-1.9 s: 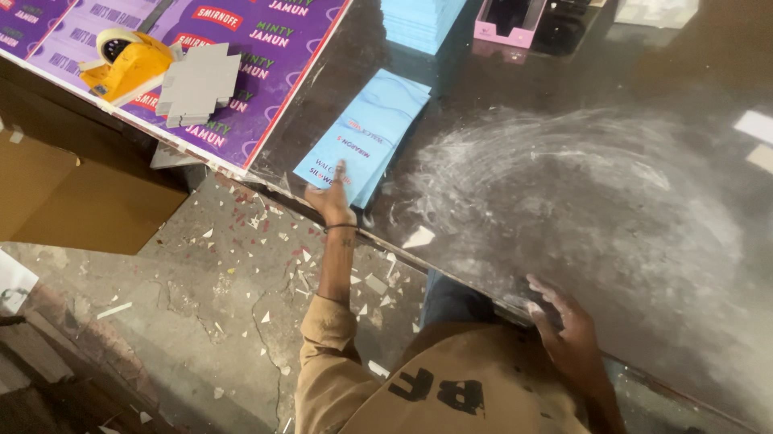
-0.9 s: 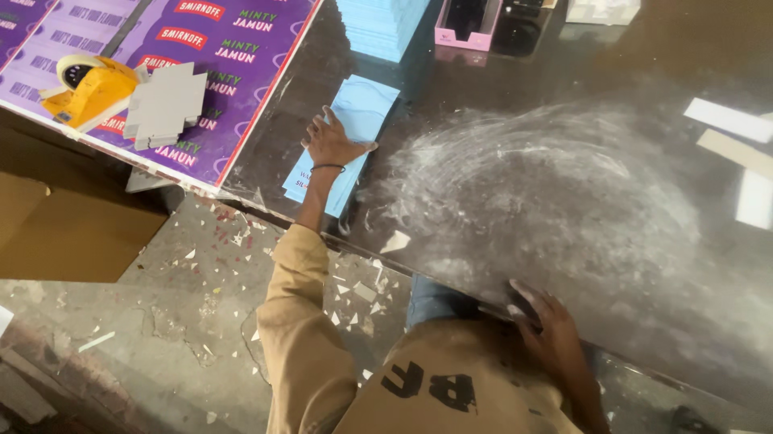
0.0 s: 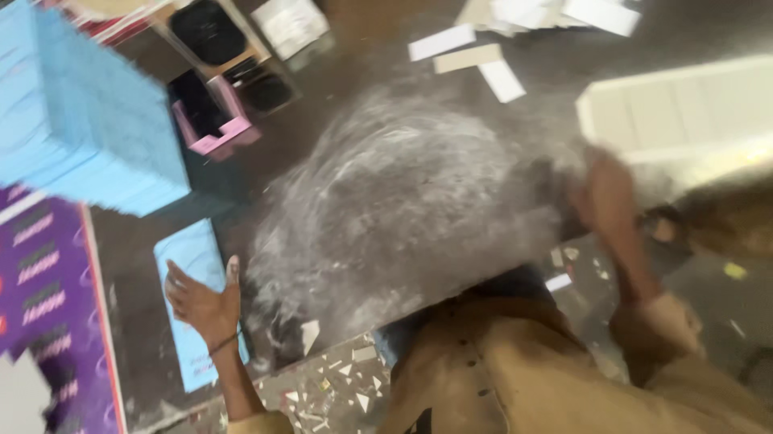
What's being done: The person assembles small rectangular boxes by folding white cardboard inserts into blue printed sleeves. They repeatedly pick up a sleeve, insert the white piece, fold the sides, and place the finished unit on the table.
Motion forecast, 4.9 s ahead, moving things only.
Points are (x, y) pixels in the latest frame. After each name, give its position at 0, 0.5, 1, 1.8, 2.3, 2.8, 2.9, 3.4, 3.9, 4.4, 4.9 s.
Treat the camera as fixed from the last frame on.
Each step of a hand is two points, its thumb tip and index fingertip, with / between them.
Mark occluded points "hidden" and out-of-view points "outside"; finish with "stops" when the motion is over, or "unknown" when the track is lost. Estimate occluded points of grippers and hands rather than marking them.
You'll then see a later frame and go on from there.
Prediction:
blue cardboard cover with grey panels and white flaps: (688, 111) (694, 145) (505, 192) (523, 245) (474, 225) (434, 229) stops
left hand: (239, 261)/(166, 262) (331, 246)/(287, 211) (455, 245)/(458, 224) (453, 269)/(464, 249) (440, 226)/(438, 194) (408, 228)/(406, 200) (406, 228)/(403, 200) (398, 219)/(400, 195) (376, 250)/(365, 225) stops
right hand: (561, 173)/(572, 150) (618, 162)/(626, 167) (470, 245)/(476, 220) (597, 255)/(594, 250) (540, 220)/(538, 217) (477, 200)/(473, 177) (473, 200)/(470, 177) (461, 219)/(454, 191) (471, 224)/(463, 195) (393, 243)/(391, 213) (406, 248)/(408, 212)

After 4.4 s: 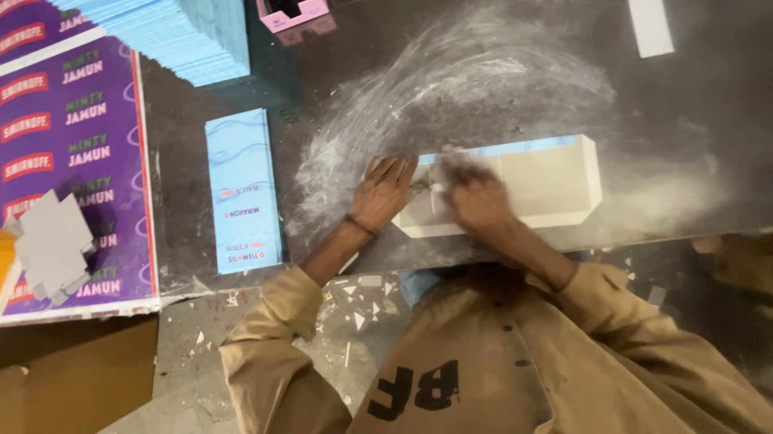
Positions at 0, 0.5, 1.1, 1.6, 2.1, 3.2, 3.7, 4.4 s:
blue cardboard cover with grey panels and white flaps: (498, 186) (495, 190) (487, 193) (570, 204) (577, 169) (489, 169) (491, 172) (487, 177)
left hand: (422, 191)/(414, 158) (420, 191)/(418, 158) (420, 194)/(406, 159) (497, 234)/(488, 200) (514, 255)/(506, 221) (459, 172)/(452, 132) (451, 154)/(470, 131) (457, 177)/(482, 132)
right hand: (445, 190)/(451, 157) (457, 198)/(470, 159) (581, 180)/(604, 138) (581, 265)/(563, 265) (596, 213)/(604, 185) (530, 155)/(531, 121) (537, 150)/(530, 128) (546, 158)/(542, 125)

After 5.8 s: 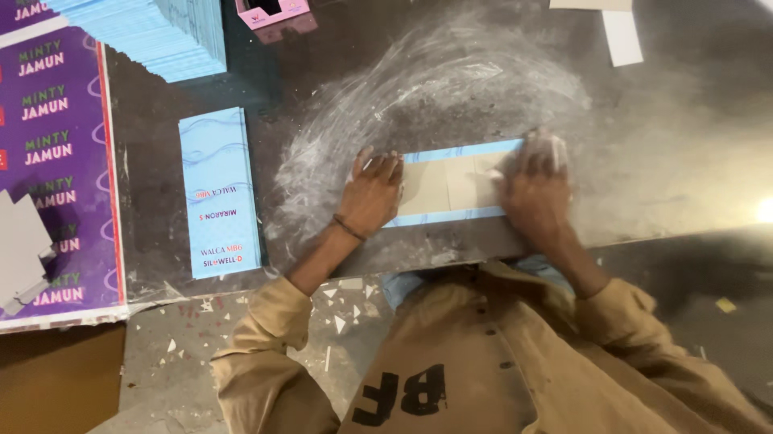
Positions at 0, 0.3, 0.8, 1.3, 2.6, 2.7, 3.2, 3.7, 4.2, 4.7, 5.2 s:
blue cardboard cover with grey panels and white flaps: (465, 182) (479, 177) (474, 181) (468, 184) (484, 173) (486, 174) (468, 174) (476, 188) (484, 194) stops
left hand: (399, 186)/(397, 156) (389, 186)/(397, 152) (364, 170)/(379, 144) (379, 176)/(376, 153) (468, 202)/(432, 172) (470, 204)/(433, 176) (435, 116)/(434, 100) (455, 128)/(449, 93) (445, 127)/(448, 103) (438, 131)/(450, 109) (440, 142)/(440, 108)
right hand: (494, 175)/(531, 134) (404, 198)/(417, 155) (446, 191)/(475, 148) (484, 178)/(513, 140) (529, 189)/(521, 180) (520, 180)/(527, 172) (506, 189)/(515, 140) (487, 122)/(484, 78) (500, 124)/(486, 97) (469, 148)/(469, 110) (485, 137)/(499, 96)

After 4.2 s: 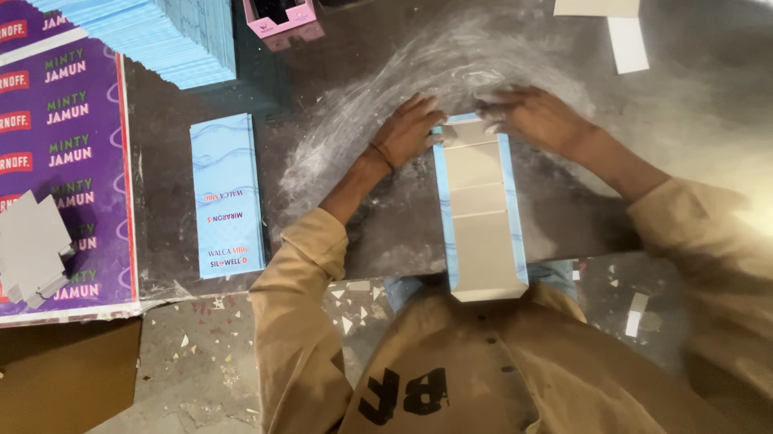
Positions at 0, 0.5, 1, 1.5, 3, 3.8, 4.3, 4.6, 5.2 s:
blue cardboard cover with grey panels and white flaps: (479, 205) (480, 203) (483, 205) (481, 202) (510, 184) (470, 202) stops
left hand: (441, 139)/(444, 116) (434, 143)/(446, 122) (436, 154)/(435, 121) (445, 173)/(429, 125) (491, 254)/(480, 239) (452, 144)/(440, 120) (453, 147)/(440, 119) (450, 143)/(435, 117) (448, 142)/(435, 119)
right hand: (494, 136)/(480, 110) (464, 160)/(464, 123) (480, 150)/(493, 109) (483, 146)/(502, 99) (546, 215)/(543, 216) (478, 138)/(474, 104) (481, 139)/(473, 114) (484, 137)/(477, 110) (495, 114)/(490, 103)

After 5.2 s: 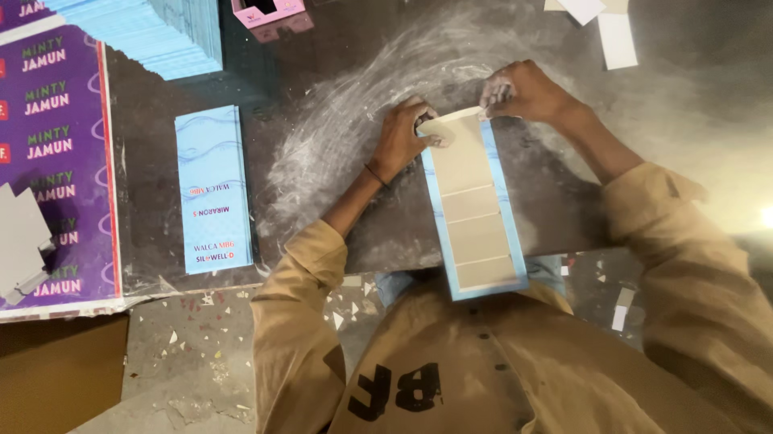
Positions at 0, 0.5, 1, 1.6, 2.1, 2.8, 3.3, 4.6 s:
blue cardboard cover with grey panels and white flaps: (472, 205) (474, 208) (477, 208) (483, 210) (480, 210) (479, 211) (477, 205) (454, 173)
left hand: (444, 142)/(432, 119) (443, 144)/(431, 126) (439, 157)/(436, 128) (450, 179)/(433, 133) (452, 183)/(441, 133) (471, 222)/(438, 176) (488, 307)/(459, 226) (457, 259)/(454, 232)
right hand: (492, 115)/(487, 104) (470, 153)/(462, 117) (473, 157)/(483, 110) (489, 136)/(488, 101) (480, 134)/(501, 75) (510, 221)/(533, 163) (515, 210)/(525, 164) (407, 206)/(390, 163)

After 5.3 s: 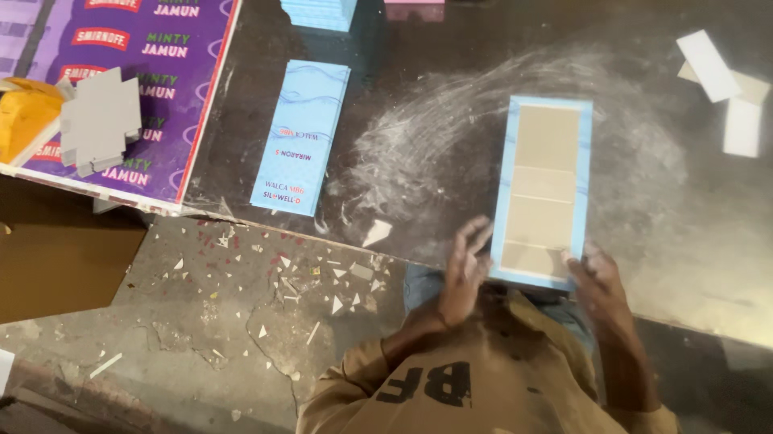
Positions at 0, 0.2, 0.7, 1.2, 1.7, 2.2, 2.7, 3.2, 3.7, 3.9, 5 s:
blue cardboard cover with grey panels and white flaps: (541, 192) (528, 170) (577, 195) (578, 162) (542, 201) (577, 205) (565, 207) (532, 202) (587, 189) (581, 193) (475, 194)
left hand: (492, 250)/(483, 217) (491, 198)/(498, 189) (486, 229)/(499, 225) (473, 239)/(479, 234) (446, 204)/(454, 196) (470, 214)/(477, 207) (458, 217)/(468, 208) (445, 199)/(443, 191) (526, 195)/(540, 183) (524, 196)/(535, 191) (444, 185)/(439, 167)
right hand: (568, 260)/(559, 243) (560, 257)/(553, 233) (580, 221)/(578, 229) (584, 216)/(585, 216) (607, 220)/(654, 194) (525, 230)/(506, 212) (644, 199)/(633, 194) (630, 215)/(630, 204) (617, 224)/(624, 195) (607, 217)/(601, 198) (514, 239)/(508, 234)

